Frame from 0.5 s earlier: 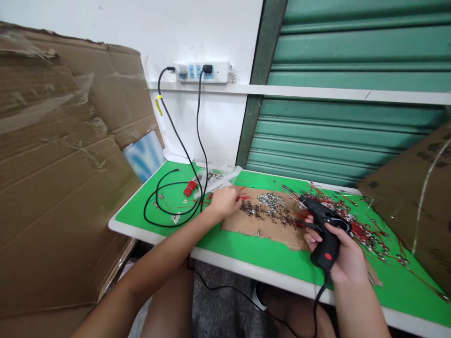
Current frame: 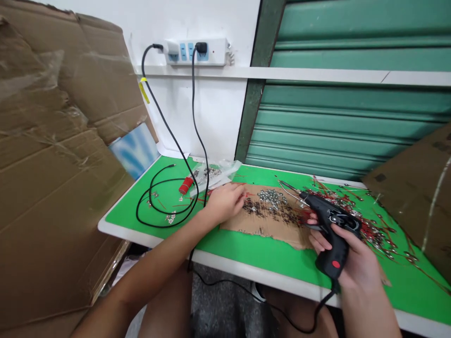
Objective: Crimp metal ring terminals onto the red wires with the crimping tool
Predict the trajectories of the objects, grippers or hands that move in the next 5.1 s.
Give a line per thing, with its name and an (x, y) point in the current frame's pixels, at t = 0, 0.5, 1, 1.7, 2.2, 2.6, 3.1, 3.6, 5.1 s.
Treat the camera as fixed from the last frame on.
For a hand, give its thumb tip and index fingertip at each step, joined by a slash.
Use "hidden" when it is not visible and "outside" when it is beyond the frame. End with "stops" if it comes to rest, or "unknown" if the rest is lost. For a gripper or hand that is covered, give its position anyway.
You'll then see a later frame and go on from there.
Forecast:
black pistol-grip soldering tool: (334, 228) (325, 233) (326, 239) (327, 241) (323, 239) (320, 240) (317, 238) (309, 238) (308, 238)
short red wire: (245, 192) (246, 206) (249, 207) (249, 206) (246, 207) stops
left hand: (243, 198)/(242, 198) (245, 208)/(246, 210) (247, 209)/(247, 209) (248, 207)/(247, 208) (244, 209)/(244, 210) (243, 205)/(243, 207) (243, 206)/(242, 209) (239, 208)/(239, 208) (239, 210)/(239, 209)
right hand: (326, 224)/(319, 215) (317, 229)/(309, 221) (317, 234)/(303, 227) (322, 237)/(307, 229) (317, 235)/(303, 228) (311, 231)/(297, 227) (304, 231)/(292, 230) (294, 232)/(288, 235) (295, 233)/(287, 236)

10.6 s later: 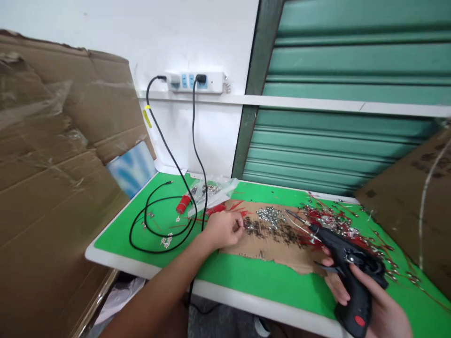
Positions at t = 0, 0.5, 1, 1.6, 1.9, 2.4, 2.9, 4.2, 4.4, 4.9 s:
black pistol-grip soldering tool: (350, 269) (378, 270) (383, 284) (387, 280) (383, 279) (386, 281) (387, 282) (376, 279) (373, 273) (369, 271)
short red wire: (244, 226) (243, 226) (244, 227) (282, 234) (307, 221) hidden hidden hidden hidden hidden
small metal ring terminal: (249, 228) (249, 228) (250, 229) (288, 237) (313, 223) hidden hidden hidden hidden hidden
small metal ring terminal: hidden hidden hidden hidden hidden hidden (312, 252) (266, 241) (262, 239) (258, 234)
left hand: (241, 228)/(241, 228) (241, 229)/(240, 230) (240, 229)/(240, 229) (282, 238)/(280, 238) (304, 223)/(305, 221) (285, 225)/(279, 222) (284, 235)/(288, 237) (253, 232)/(255, 228) (252, 230)/(252, 223) (255, 227)/(255, 224)
right hand: (346, 266)/(331, 251) (383, 271)/(360, 253) (388, 276)/(366, 260) (399, 281)/(370, 262) (397, 281)/(370, 262) (396, 280)/(366, 262) (394, 277)/(370, 263) (385, 274)/(361, 257) (380, 272)/(357, 256) (372, 268)/(352, 252)

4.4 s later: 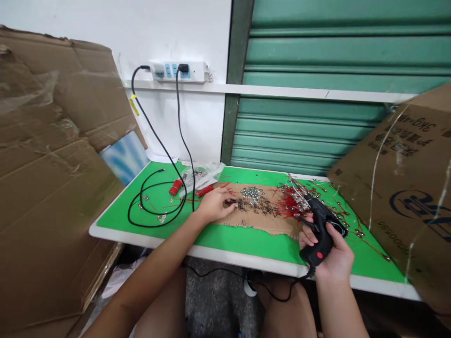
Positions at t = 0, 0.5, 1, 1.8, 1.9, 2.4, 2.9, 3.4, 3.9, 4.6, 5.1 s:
black pistol-grip soldering tool: (321, 225) (320, 224) (318, 224) (297, 216) (292, 214) (285, 219) (284, 219) stops
short red wire: hidden hidden (225, 193) (226, 192) (227, 194) (228, 203) stops
small metal ring terminal: (237, 204) (234, 201) (224, 201) stops
left hand: (236, 205)/(237, 200) (239, 202)/(239, 201) (229, 195)/(228, 187) (223, 193)/(223, 193) (224, 198)/(225, 199) (226, 206)/(225, 207) stops
right hand: (325, 223)/(313, 216) (321, 221)/(310, 214) (320, 221)/(312, 214) (291, 213)/(284, 209) (283, 210)/(277, 209) (276, 215)/(270, 215) (273, 215)/(267, 217) (270, 216)/(265, 219) stops

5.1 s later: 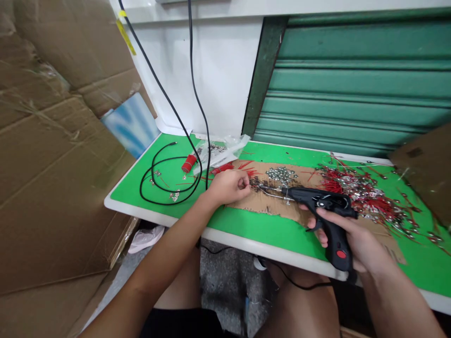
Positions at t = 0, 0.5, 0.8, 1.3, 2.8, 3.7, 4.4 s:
black pistol-grip soldering tool: (330, 213) (329, 214) (329, 215) (330, 214) (392, 236) (425, 247) (431, 249)
short red wire: (250, 186) (251, 186) (251, 186) (251, 186) (252, 187) (253, 185) (324, 176)
small metal ring terminal: (255, 187) (255, 187) (255, 187) (255, 187) (264, 183) (275, 193) (367, 183)
left hand: (246, 188)/(245, 188) (246, 189)/(246, 188) (246, 189)/(245, 189) (247, 189)/(246, 189) (248, 189)/(247, 190) (247, 188)/(247, 192) (321, 176)/(323, 177)
right hand: (314, 210)/(305, 211) (312, 210)/(305, 213) (311, 209)/(302, 218) (313, 208)/(304, 222) (390, 234)/(366, 218) outside/(407, 222) outside/(420, 227)

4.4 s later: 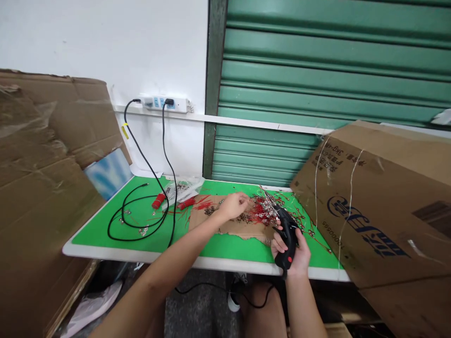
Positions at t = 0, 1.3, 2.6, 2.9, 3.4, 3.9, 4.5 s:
black pistol-grip soldering tool: (288, 233) (280, 231) (273, 228) stops
left hand: (247, 201)/(249, 202) (215, 208)/(217, 209) (207, 202)/(208, 202) (209, 206)/(210, 207) (209, 209)/(208, 211) (206, 209)/(207, 210) (205, 213)/(208, 214)
right hand: (294, 227)/(284, 223) (281, 225)/(274, 220) (274, 224)/(267, 221) stops

